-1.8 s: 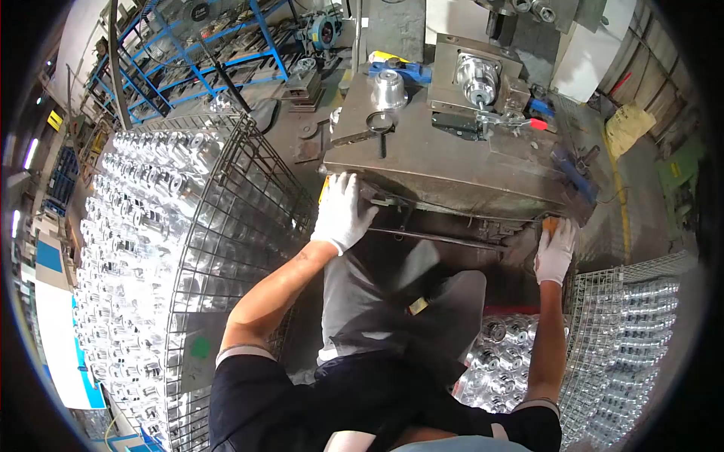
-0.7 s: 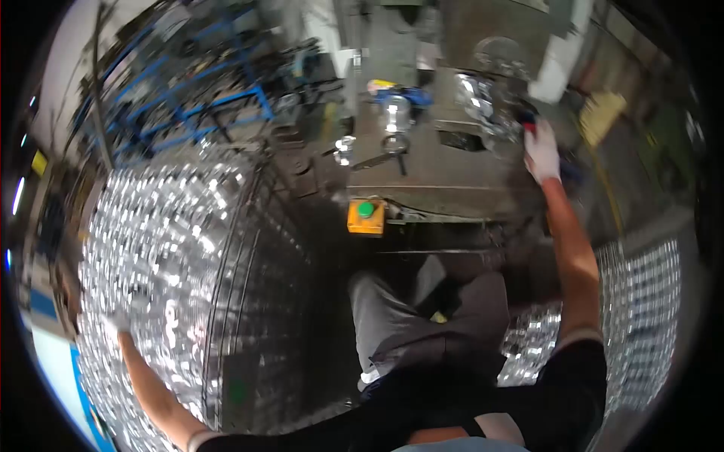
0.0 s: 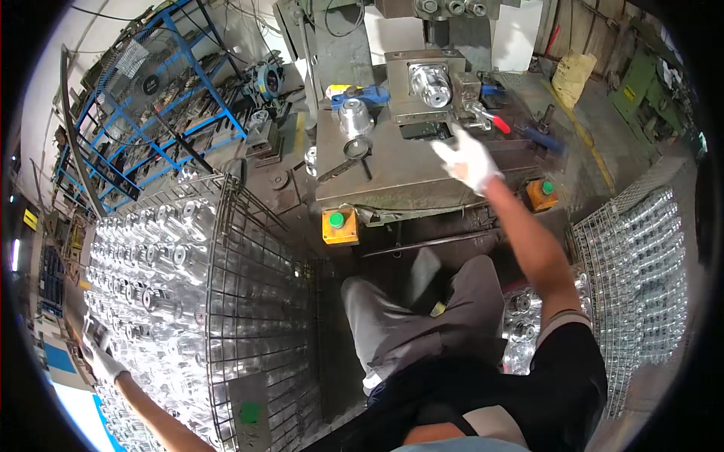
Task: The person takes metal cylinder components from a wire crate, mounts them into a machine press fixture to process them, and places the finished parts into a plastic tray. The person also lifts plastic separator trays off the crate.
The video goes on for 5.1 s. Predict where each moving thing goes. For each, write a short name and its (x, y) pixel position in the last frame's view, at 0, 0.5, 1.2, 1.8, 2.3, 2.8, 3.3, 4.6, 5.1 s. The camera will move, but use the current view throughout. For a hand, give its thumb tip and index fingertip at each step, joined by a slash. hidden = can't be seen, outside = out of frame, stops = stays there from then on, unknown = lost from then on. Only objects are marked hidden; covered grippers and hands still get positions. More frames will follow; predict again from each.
shiny metal cylinder: (431, 86) (432, 83) (469, 198) (530, 354) (520, 357) (525, 307) hidden hidden hidden
shiny metal cylinder: (96, 334) (267, 307) (378, 275) (440, 272) (448, 236) (438, 95) (433, 84) stops
left hand: (89, 337)/(81, 340) (239, 324)/(238, 301) (340, 279)/(356, 261) (423, 273)/(435, 264) (433, 241)/(440, 229) (421, 96)/(438, 101) (425, 82)/(432, 90) (357, 241)/(338, 216) (134, 302)/(118, 305)
right hand: (443, 145)/(452, 127) (426, 86)/(432, 89) (475, 200)/(476, 193) (534, 355)/(541, 347) (521, 354)/(528, 349) (521, 294)/(528, 282) (515, 202)/(521, 184) (532, 191)/(542, 177) (511, 161)/(519, 140)

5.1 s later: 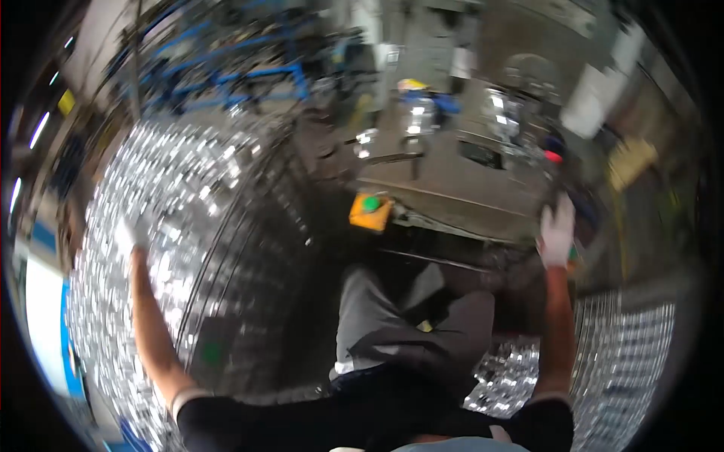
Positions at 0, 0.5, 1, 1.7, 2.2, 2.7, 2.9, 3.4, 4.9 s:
shiny metal cylinder: (501, 113) (501, 113) (503, 113) (489, 143) (520, 407) (473, 427) (470, 419) (505, 380) hidden
shiny metal cylinder: hidden (110, 231) (349, 257) (394, 267) (428, 277) (480, 249) (486, 233) (504, 137) (504, 115)
red-handled toggle clamp lever: (552, 156) (555, 170) stops
left hand: (143, 210)/(126, 207) (113, 222)/(100, 221) (328, 240)/(345, 237) (363, 255)/(381, 247) (414, 266)/(427, 265) (475, 254)/(480, 240) (471, 228)/(484, 222) (497, 132)/(499, 142) (391, 235)/(376, 202)
right hand: (548, 211)/(562, 195) (549, 177)/(552, 161) (494, 115)/(496, 121) (503, 158)/(488, 156) (510, 405)/(524, 405) (471, 427)/(478, 423) (472, 423)/(476, 421) (504, 375)/(510, 371) (560, 255)/(572, 245)

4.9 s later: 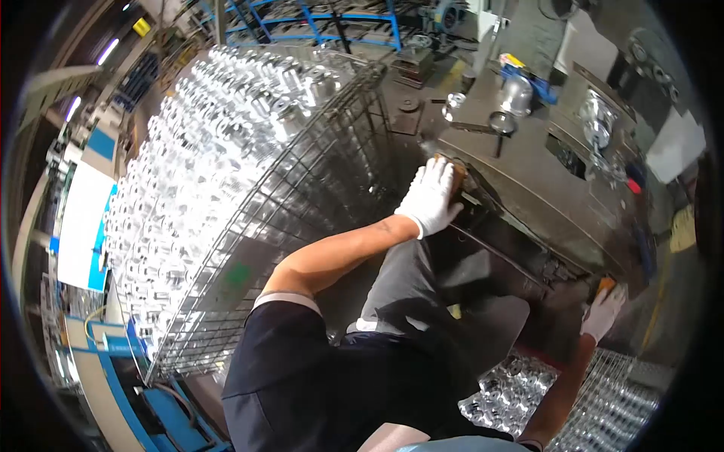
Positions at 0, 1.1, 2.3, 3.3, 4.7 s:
shiny metal cylinder: (597, 119) (597, 119) (597, 123) (591, 256) (573, 257)
shiny metal cylinder: hidden (222, 123) (353, 232) (440, 279) (444, 285)
red-handled toggle clamp lever: (633, 186) (630, 189) (631, 206) stops
left hand: (456, 205)/(450, 165) (235, 123)/(217, 113) (333, 231)/(339, 207) (418, 263)/(441, 258) (421, 271)/(443, 266)
right hand: (606, 290)/(620, 284) (623, 189)/(631, 178) (588, 130)/(589, 135) (572, 253)/(595, 259) (552, 257)/(584, 256)

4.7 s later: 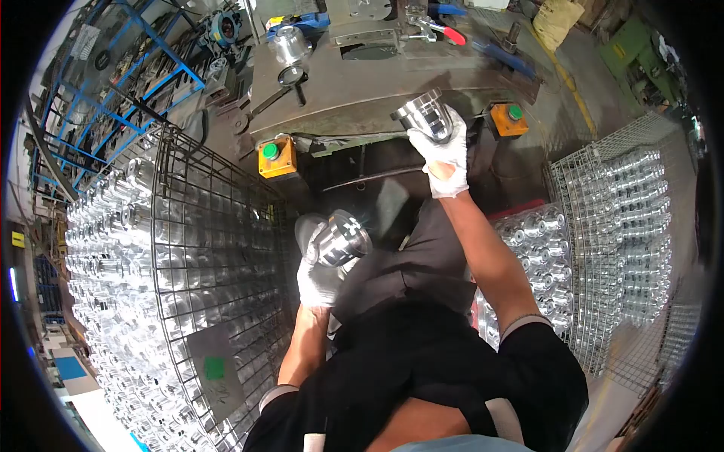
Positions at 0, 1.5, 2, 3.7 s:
shiny metal cylinder: (425, 116) (431, 110) (444, 127) hidden
shiny metal cylinder: (342, 238) (350, 239) (358, 235) (375, 108)
left hand: (309, 245)/(329, 225) (316, 241)/(337, 226) (347, 244)/(349, 226) (355, 112)/(372, 101)
right hand: (410, 135)/(442, 108) (422, 117)/(441, 111) (435, 133)/(452, 126) (518, 319)/(519, 316)

